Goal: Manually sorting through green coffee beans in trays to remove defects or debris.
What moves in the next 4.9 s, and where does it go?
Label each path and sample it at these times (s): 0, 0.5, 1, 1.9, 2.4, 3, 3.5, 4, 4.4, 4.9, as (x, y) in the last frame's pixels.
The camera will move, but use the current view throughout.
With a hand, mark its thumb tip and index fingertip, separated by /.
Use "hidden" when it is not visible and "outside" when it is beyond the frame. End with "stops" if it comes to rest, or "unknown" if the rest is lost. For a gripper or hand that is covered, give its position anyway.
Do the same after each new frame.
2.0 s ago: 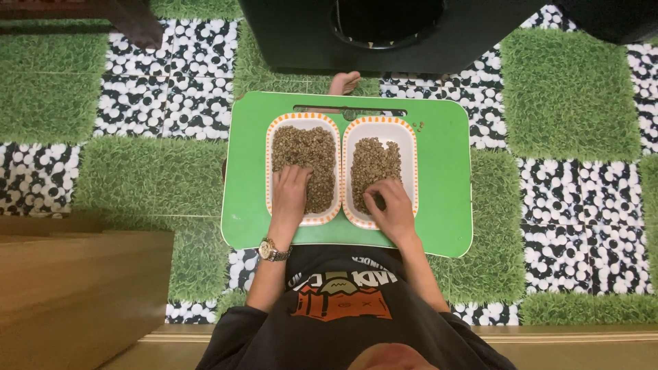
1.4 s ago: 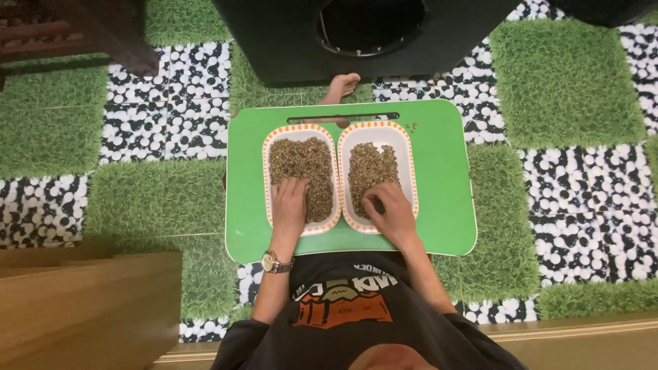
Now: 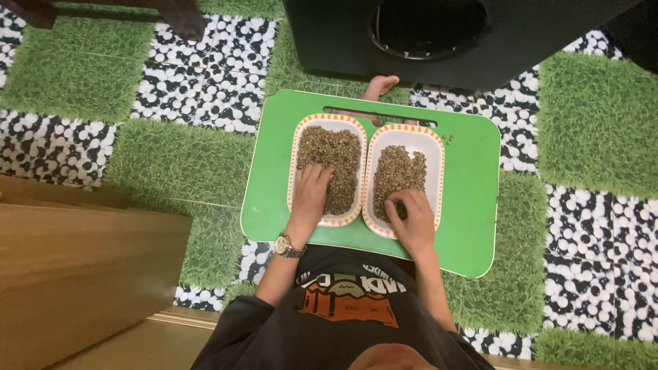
left hand: (335, 176)/(335, 171) (336, 176)/(336, 171) (351, 187)/(360, 176) (392, 199)/(407, 186) (392, 200)/(403, 182) (328, 172)/(319, 156) (328, 174)/(326, 165) (329, 172)/(328, 167) (331, 171)/(328, 163) (330, 170)/(330, 168)

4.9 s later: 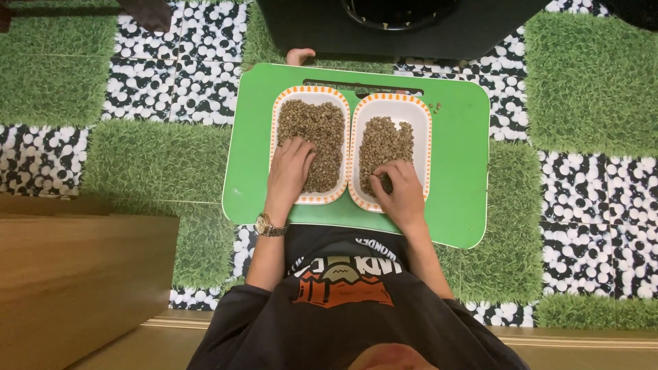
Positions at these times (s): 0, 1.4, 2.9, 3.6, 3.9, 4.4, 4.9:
left hand: (316, 154)/(316, 152) (325, 156)/(325, 154) (241, 158)/(213, 154) (239, 161)/(225, 155) stops
right hand: (372, 177)/(375, 174) (370, 178)/(374, 175) (381, 175)/(393, 161) (472, 174)/(486, 169) (464, 182)/(477, 178) (464, 180)/(479, 178) (464, 191)/(477, 188)

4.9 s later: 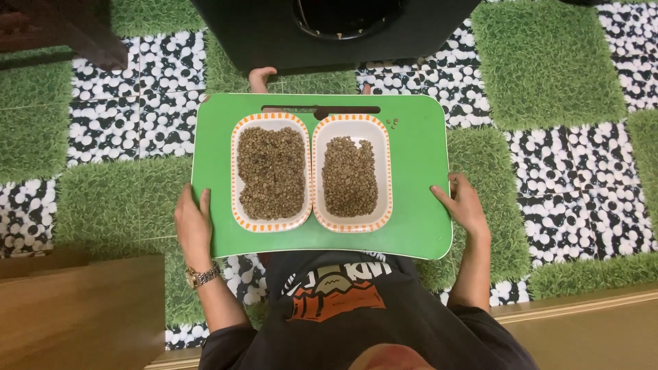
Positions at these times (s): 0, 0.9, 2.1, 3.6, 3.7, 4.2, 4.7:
left hand: (205, 190)/(189, 186) (199, 186)/(186, 177) (266, 160)/(273, 163) (328, 199)/(332, 195) stops
right hand: (433, 187)/(446, 182) (448, 174)/(465, 169) (324, 189)/(327, 183) (332, 200)/(337, 197) (332, 200)/(336, 197) (335, 194)/(335, 190) (333, 198)/(335, 195)

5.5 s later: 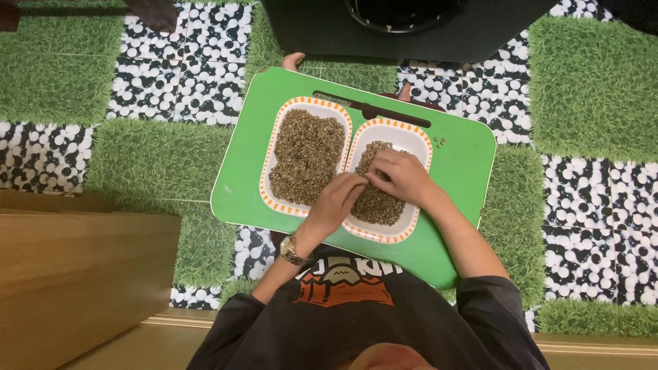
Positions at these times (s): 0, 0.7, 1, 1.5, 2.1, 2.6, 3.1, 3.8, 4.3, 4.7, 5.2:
left hand: (361, 185)/(368, 179) (319, 147)/(327, 138) (315, 149)/(321, 144) (314, 147)/(322, 141) (319, 145)/(316, 147) (355, 185)/(356, 181) (365, 186)/(360, 192) (363, 189)/(364, 187) (364, 189)/(366, 179) (366, 191)/(365, 182) (368, 193)/(364, 185)
right hand: (370, 174)/(376, 174) (367, 172)/(369, 172) (366, 173)/(369, 171) (366, 173)/(368, 170) (367, 173)/(368, 170) (365, 179)/(366, 177) (364, 187)/(373, 185) stops

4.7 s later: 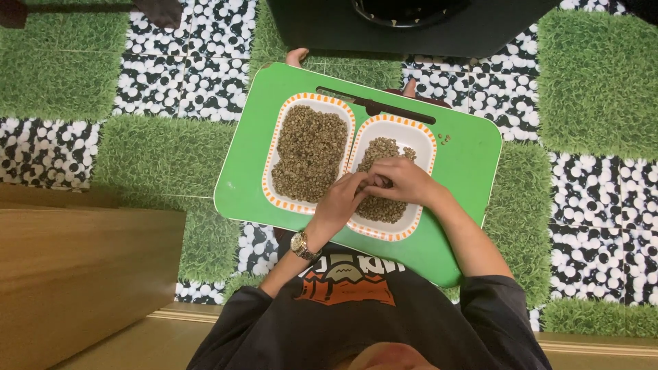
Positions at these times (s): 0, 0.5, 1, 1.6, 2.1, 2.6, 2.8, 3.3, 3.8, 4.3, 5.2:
left hand: (369, 189)/(368, 180) (372, 191)/(367, 182) (372, 185)/(368, 182) (374, 192)/(370, 189) (352, 172)/(354, 161) (309, 146)/(314, 130) (304, 149)/(316, 139) (309, 146)/(318, 145) (313, 144)/(321, 142) (317, 144)/(321, 144) (324, 149)/(321, 146)
right hand: (368, 188)/(374, 183) (371, 186)/(378, 184) (376, 183)/(384, 183) (375, 184)/(379, 180) (371, 177)/(379, 178) stops

